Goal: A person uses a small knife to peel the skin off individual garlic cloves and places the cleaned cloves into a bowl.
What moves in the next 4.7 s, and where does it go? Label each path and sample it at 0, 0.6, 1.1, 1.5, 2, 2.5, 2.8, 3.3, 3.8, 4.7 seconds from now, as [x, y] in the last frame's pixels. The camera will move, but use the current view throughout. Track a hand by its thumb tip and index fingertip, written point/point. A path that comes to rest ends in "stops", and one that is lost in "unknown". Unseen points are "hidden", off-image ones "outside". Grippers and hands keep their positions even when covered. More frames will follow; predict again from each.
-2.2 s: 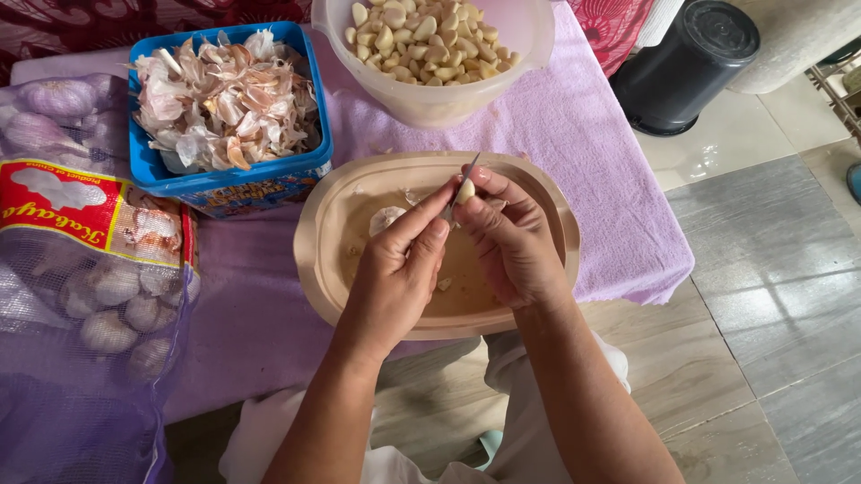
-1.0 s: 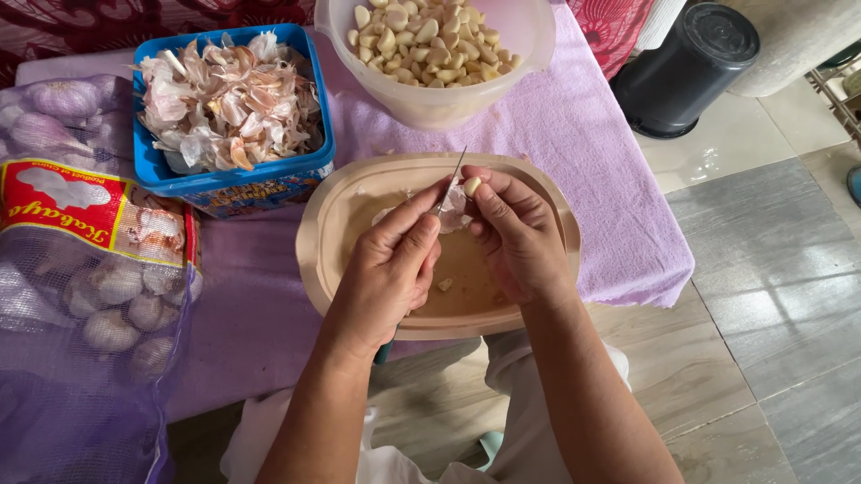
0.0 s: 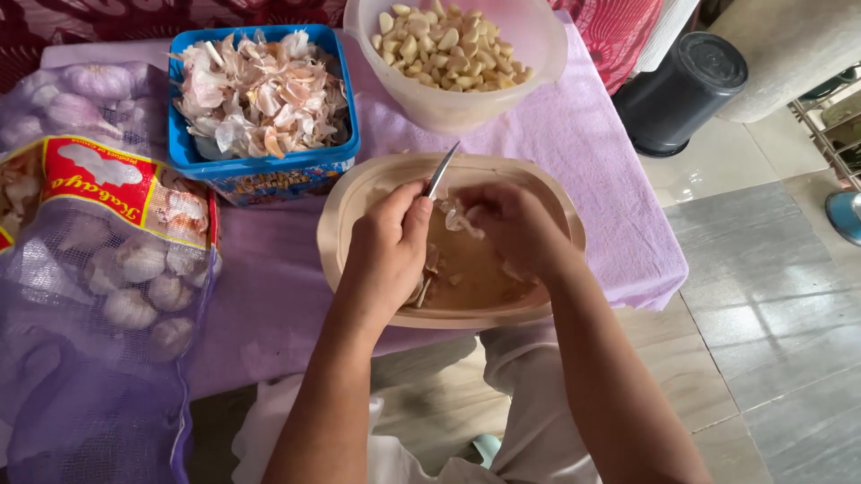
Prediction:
small paring knife: [429, 192] [446, 201] [476, 206] [469, 205] [478, 208] [458, 202] [458, 202] [462, 206] [462, 209] [455, 203]
left hand: [424, 201]/[433, 183] [440, 210]/[454, 174] [469, 217]/[483, 174] [466, 210]/[485, 171] [473, 213]/[490, 167] [452, 209]/[468, 174] [457, 211]/[464, 166] [460, 213]/[474, 167] [459, 214]/[463, 170] [450, 208]/[464, 173]
right hand: [471, 209]/[459, 198] [477, 203]/[478, 179] [485, 198]/[493, 170] [489, 198]/[495, 174] [490, 200]/[492, 176] [485, 199]/[480, 167] [484, 200]/[481, 168] [476, 203]/[481, 169] [483, 193]/[482, 172] [487, 196]/[475, 177]

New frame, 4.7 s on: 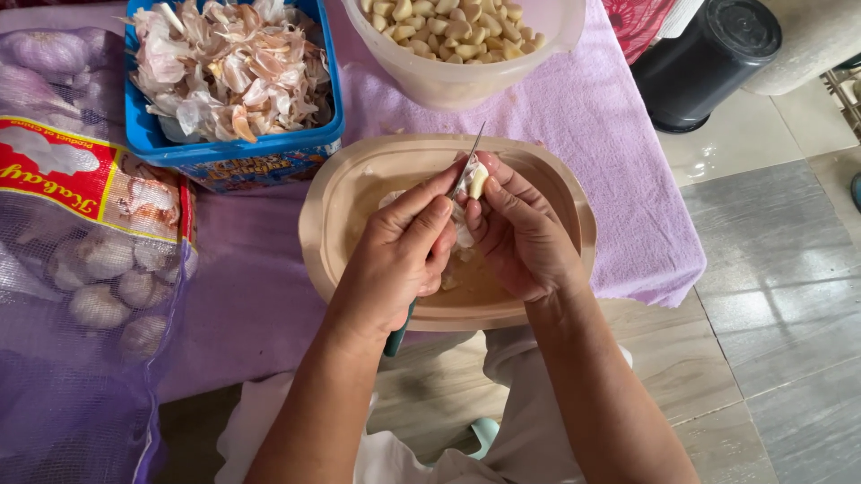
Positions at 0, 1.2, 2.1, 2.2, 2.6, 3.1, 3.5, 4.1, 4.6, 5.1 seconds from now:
small paring knife: [452, 192] [453, 196] [457, 200] [456, 200] [454, 197] [467, 205] [446, 193] [461, 212] [464, 210] [466, 196]
garlic clove: [476, 180] [473, 183] [483, 175] [483, 175] [486, 175] [497, 172] [492, 169] [484, 178] [482, 182] [483, 187]
left hand: [447, 199]/[463, 158] [447, 201]/[468, 153] [453, 212]/[474, 163] [455, 211]/[477, 159] [451, 206]/[472, 164] [464, 216]/[486, 172] [443, 206]/[455, 156] [458, 227]/[478, 163] [458, 220]/[477, 171] [464, 206]/[476, 162]
right hand: [490, 183]/[476, 161] [471, 190]/[480, 168] [481, 185]/[487, 160] [483, 184]/[488, 163] [503, 176]/[486, 158] [510, 165]/[490, 156] [508, 171]/[494, 150] [502, 182]/[484, 166] [497, 185]/[482, 184] [493, 180]/[473, 173]

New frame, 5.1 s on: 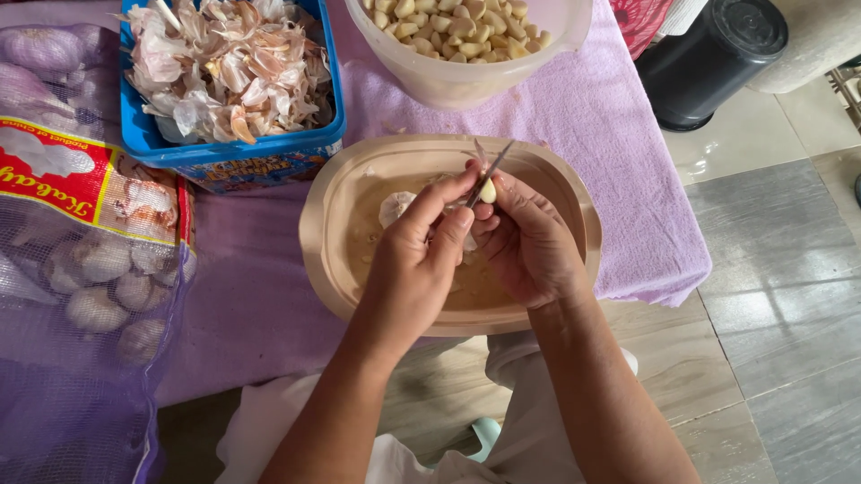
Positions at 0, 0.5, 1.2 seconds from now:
small paring knife: [471, 202] [422, 177] [272, 69]
garlic clove: [487, 191] [480, 171] hidden
left hand: [468, 212]/[480, 167] [424, 189]/[434, 143] [265, 99]/[253, 42]
right hand: [497, 184]/[477, 177] [494, 173]/[488, 159] [471, 191]/[461, 152]

